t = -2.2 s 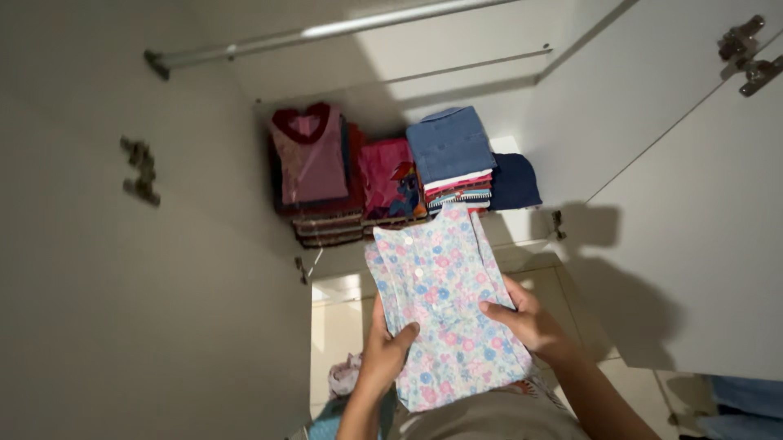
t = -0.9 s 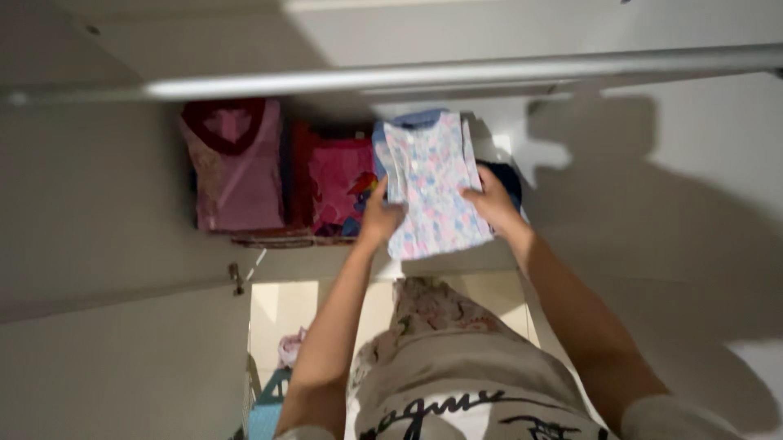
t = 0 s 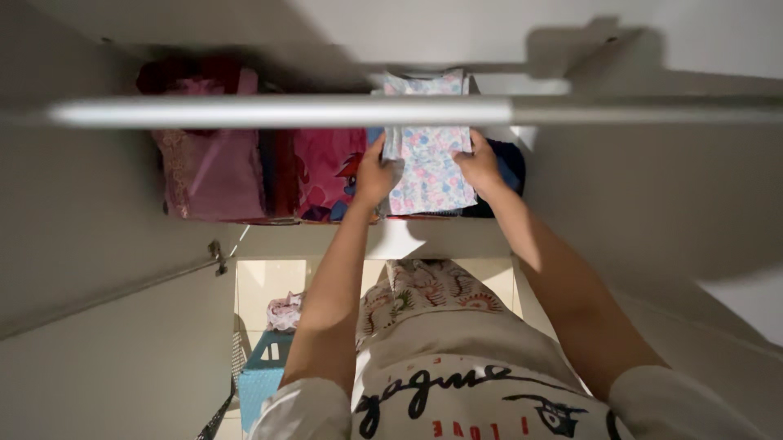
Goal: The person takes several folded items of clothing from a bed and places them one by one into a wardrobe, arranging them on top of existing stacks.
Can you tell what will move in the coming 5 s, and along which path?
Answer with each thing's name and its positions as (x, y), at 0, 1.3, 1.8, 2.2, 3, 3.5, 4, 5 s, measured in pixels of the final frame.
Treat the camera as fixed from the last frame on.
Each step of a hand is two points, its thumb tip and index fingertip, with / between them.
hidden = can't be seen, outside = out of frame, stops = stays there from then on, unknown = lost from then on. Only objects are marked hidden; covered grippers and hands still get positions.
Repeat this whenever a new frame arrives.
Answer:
folded pastel floral garment: (428, 144) (430, 127) (428, 125) (428, 125) (428, 125) hidden hidden hidden
left hand: (400, 161)/(386, 129) (427, 165)/(424, 132) (414, 179)/(408, 155) (378, 232)/(355, 202) outside outside outside outside
right hand: (453, 156)/(460, 135) (462, 138)/(476, 107) (430, 171)/(437, 150) (403, 209)/(403, 168) outside outside outside outside

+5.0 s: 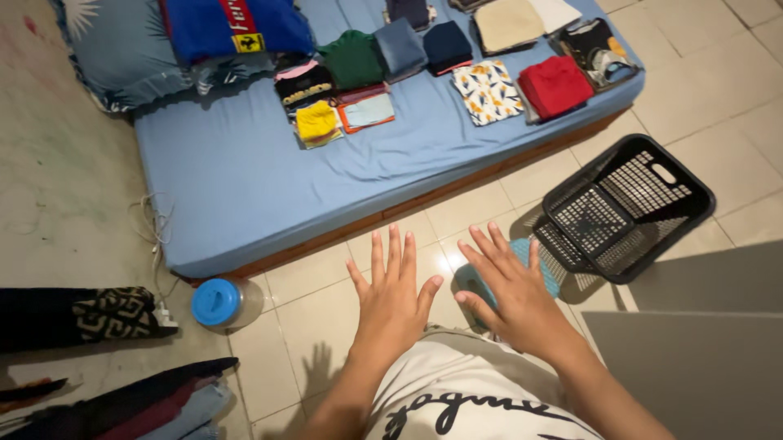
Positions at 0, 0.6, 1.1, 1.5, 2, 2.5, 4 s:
left hand: (439, 278)/(407, 235) (368, 218)/(340, 187) (373, 119)/(345, 95) (380, 55)/(353, 40) (351, 55)/(326, 46) (318, 79)/(296, 75) (328, 146)/(324, 125)
right hand: (458, 298)/(461, 246) (382, 225)/(379, 180) (377, 112)/(371, 76) (386, 47)/(380, 17) (357, 48)/(351, 29) (328, 73)/(326, 57) (328, 131)/(321, 117)

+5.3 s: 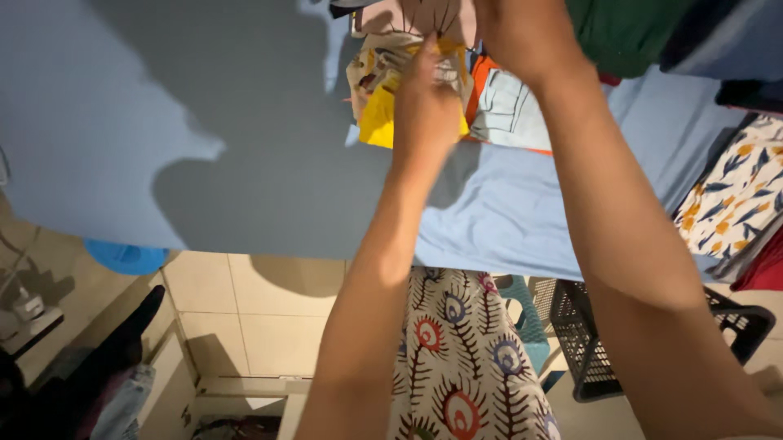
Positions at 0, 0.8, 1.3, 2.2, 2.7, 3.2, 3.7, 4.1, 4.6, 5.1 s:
folded black shark-print T-shirt: hidden (514, 259) outside outside outside outside outside outside outside outside
left hand: (443, 78)/(433, 32) (469, 220)/(482, 216) outside outside outside outside outside outside outside outside
right hand: outside (617, 315)/(595, 236) outside outside outside outside outside outside outside outside

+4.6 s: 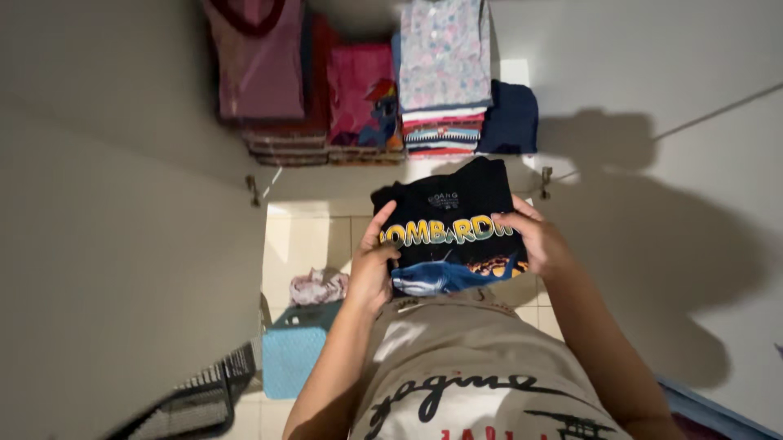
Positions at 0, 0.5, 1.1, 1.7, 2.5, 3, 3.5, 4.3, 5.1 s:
folded black shark-print T-shirt: (449, 229) (436, 123) (445, 69) (445, 58) (445, 58) (445, 58) (445, 58) hidden hidden
left hand: (398, 255)/(392, 200) (394, 151)/(397, 101) (413, 98)/(408, 68) (422, 113)/(425, 77) (392, 171)/(361, 132) (417, 277)/(361, 253) (396, 425)/outside outside outside
right hand: (498, 219)/(489, 193) (475, 120)/(474, 102) (478, 81)/(486, 66) (463, 88)/(462, 70) (413, 159)/(407, 123) (428, 272)/(401, 241) (407, 429)/(364, 412) outside outside

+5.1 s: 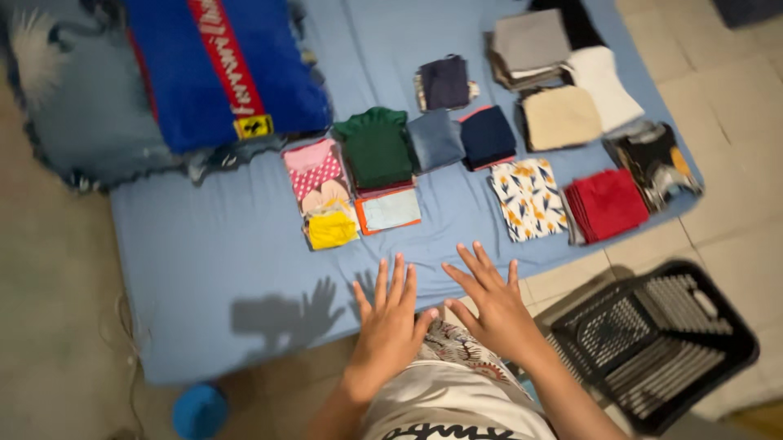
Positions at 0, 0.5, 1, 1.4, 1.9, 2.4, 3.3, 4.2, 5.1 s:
folded pink Minnie Mouse shirt: (317, 177) (317, 177) (317, 177) (317, 177) (317, 177) (316, 191) (310, 189) (308, 219) (368, 268)
left hand: (434, 313)/(408, 267) (412, 263)/(379, 238) (357, 245)/(337, 227) (344, 244)/(332, 223) (348, 231)/(342, 212) (349, 237)/(349, 229) (348, 234)/(345, 217) (326, 245)/(332, 238) (335, 274)/(352, 266)
right hand: (448, 306)/(445, 268) (418, 257)/(406, 232) (363, 241)/(353, 221) (350, 239)/(342, 217) (346, 220)/(339, 206) (334, 210)/(324, 202) (329, 196)/(325, 193) (327, 237)/(315, 228) (410, 277)/(405, 257)

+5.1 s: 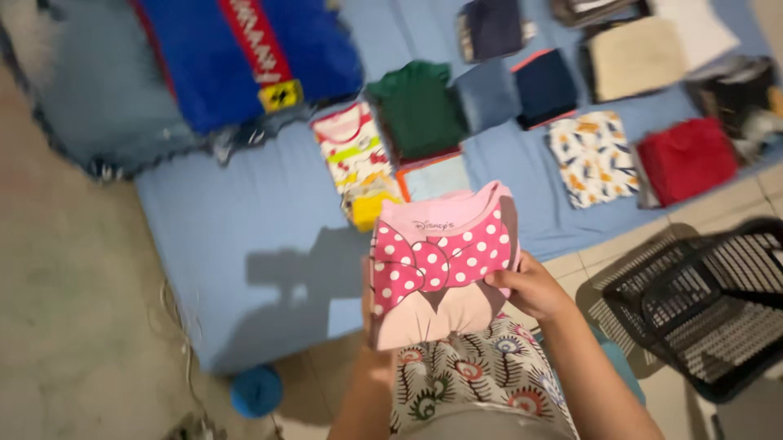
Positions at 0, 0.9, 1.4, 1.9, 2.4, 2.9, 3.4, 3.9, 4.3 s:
folded pink Minnie Mouse shirt: (440, 269) outside outside outside outside outside outside outside outside
left hand: (391, 268)/(408, 257) outside outside outside outside outside outside outside outside
right hand: (487, 276)/(476, 250) outside outside outside outside outside outside outside outside

